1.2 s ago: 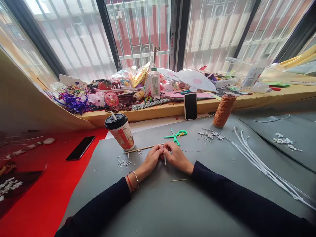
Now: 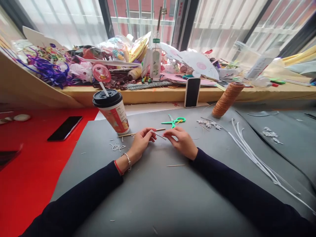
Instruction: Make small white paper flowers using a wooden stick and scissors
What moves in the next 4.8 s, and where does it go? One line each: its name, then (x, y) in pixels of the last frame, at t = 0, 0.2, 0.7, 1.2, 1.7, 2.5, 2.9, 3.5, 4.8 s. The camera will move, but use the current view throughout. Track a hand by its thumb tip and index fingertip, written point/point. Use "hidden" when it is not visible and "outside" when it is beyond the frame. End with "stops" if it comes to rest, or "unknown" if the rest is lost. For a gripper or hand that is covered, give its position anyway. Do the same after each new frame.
long wooden stick: (142, 133) (142, 133) (142, 133) (140, 134) (188, 112) (206, 120) (203, 137) (203, 132) (197, 129)
small white paper flower strip: (160, 136) (160, 134) (162, 137) (163, 141) (163, 136) (158, 146) (162, 148) (162, 149) (165, 154)
left hand: (155, 131)/(158, 131) (158, 135)/(161, 131) (156, 133)/(161, 138) (165, 144)/(167, 139) (161, 138)/(163, 134) (162, 138)/(160, 136) (164, 140)/(163, 139) (163, 140)/(165, 141) (164, 147)/(165, 152)
right hand: (166, 136)/(164, 135) (167, 136)/(165, 134) (170, 136)/(171, 135) (156, 131)/(155, 131) (189, 124)/(180, 109) (172, 134)/(174, 133) (169, 137)/(173, 137) (170, 136)/(175, 136) (169, 145)/(174, 141)

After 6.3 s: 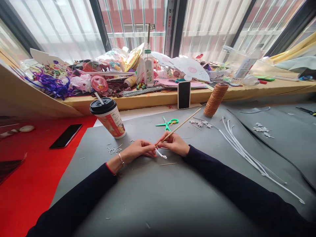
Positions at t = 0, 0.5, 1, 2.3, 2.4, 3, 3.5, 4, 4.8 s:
long wooden stick: (178, 128) (182, 127) (187, 127) (183, 127) (185, 127) (183, 128) (180, 129) (194, 149) (193, 148)
small white paper flower strip: (160, 153) (156, 152) (157, 152) (157, 148) (156, 148) (156, 149) (153, 145) stops
left hand: (156, 147)/(158, 151) (155, 146)/(156, 152) (157, 146)/(158, 151) (156, 142)/(156, 149) (156, 142)/(157, 149) (155, 141)/(157, 148) (153, 138)/(153, 144) (156, 140)/(158, 142) (154, 142)/(158, 140)
right hand: (160, 146)/(163, 141) (159, 146)/(161, 142) (160, 146)/(161, 144) (160, 142)/(164, 139) (160, 142)/(164, 139) (160, 142)/(163, 138) (161, 143)/(160, 141) (163, 141)/(155, 137) (162, 143)/(154, 137)

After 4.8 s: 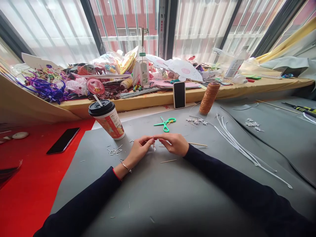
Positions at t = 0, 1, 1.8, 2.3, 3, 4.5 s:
long wooden stick: (191, 144) (186, 132) (188, 134) (187, 135) (191, 149) (190, 144)
left hand: (154, 140)/(157, 139) (154, 141)/(155, 147) (154, 139)/(155, 146) (155, 142)/(155, 148) (155, 142)/(157, 145) (155, 141)/(158, 142)
right hand: (162, 141)/(154, 136) (161, 142)/(164, 140) (161, 142)/(165, 140) (160, 142)/(162, 142) (162, 143)/(155, 140) (162, 142)/(155, 138)

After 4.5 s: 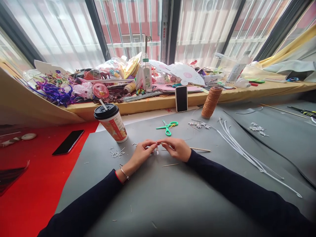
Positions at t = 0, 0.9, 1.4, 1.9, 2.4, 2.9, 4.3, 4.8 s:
long wooden stick: (193, 148) (190, 147) (189, 144) (188, 139) (187, 142) (187, 140) (183, 142) (180, 148)
right hand: (164, 146)/(158, 141) (164, 146)/(157, 141) (166, 146)/(157, 145) (163, 145)/(163, 143) (163, 149)/(163, 148) (165, 148)/(163, 147) (163, 148)/(165, 142) (162, 151)/(162, 149)

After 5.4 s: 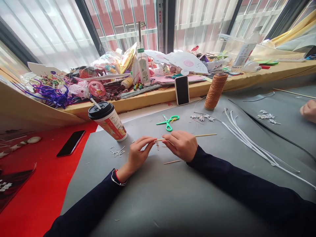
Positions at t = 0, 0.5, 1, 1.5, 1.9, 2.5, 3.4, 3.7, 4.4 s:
long wooden stick: (187, 137) (193, 134) (193, 145) (193, 144) (190, 142) (201, 150) (192, 143) (197, 150) (190, 134)
left hand: (153, 144)/(157, 140) (155, 144)/(159, 141) (158, 144)/(160, 142) (157, 142)/(161, 144) (158, 145)/(160, 148) (157, 143)/(159, 145) (155, 142)/(159, 143) (156, 144)/(158, 142) (156, 146)/(159, 147)
right hand: (164, 143)/(164, 138) (165, 142)/(165, 138) (165, 143)/(157, 139) (165, 141)/(159, 140) (165, 144)/(160, 146) (166, 144)/(157, 139) (167, 143)/(157, 143) (162, 143)/(156, 138) (168, 142)/(159, 146)

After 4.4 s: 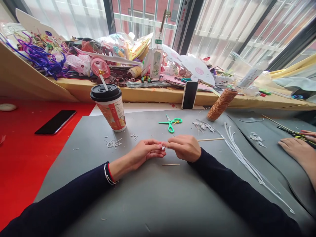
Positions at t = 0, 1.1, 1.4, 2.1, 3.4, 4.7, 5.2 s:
long wooden stick: (199, 140) (199, 146) (202, 144) (202, 149) (197, 153) hidden hidden
small white paper flower strip: (163, 147) (166, 148) (165, 148) (167, 138) (171, 146) (161, 145) (161, 144)
left hand: (163, 145)/(164, 146) (166, 147)/(169, 148) (165, 146)/(169, 146) (164, 142)/(165, 140) (167, 150)/(172, 145) (160, 145)/(160, 146) (159, 144)/(159, 146)
right hand: (174, 144)/(163, 145) (171, 146)/(168, 148) (171, 145)/(167, 147) (166, 153)/(167, 147) (172, 155)/(172, 155) (183, 102)/(188, 106) (183, 94)/(194, 92)

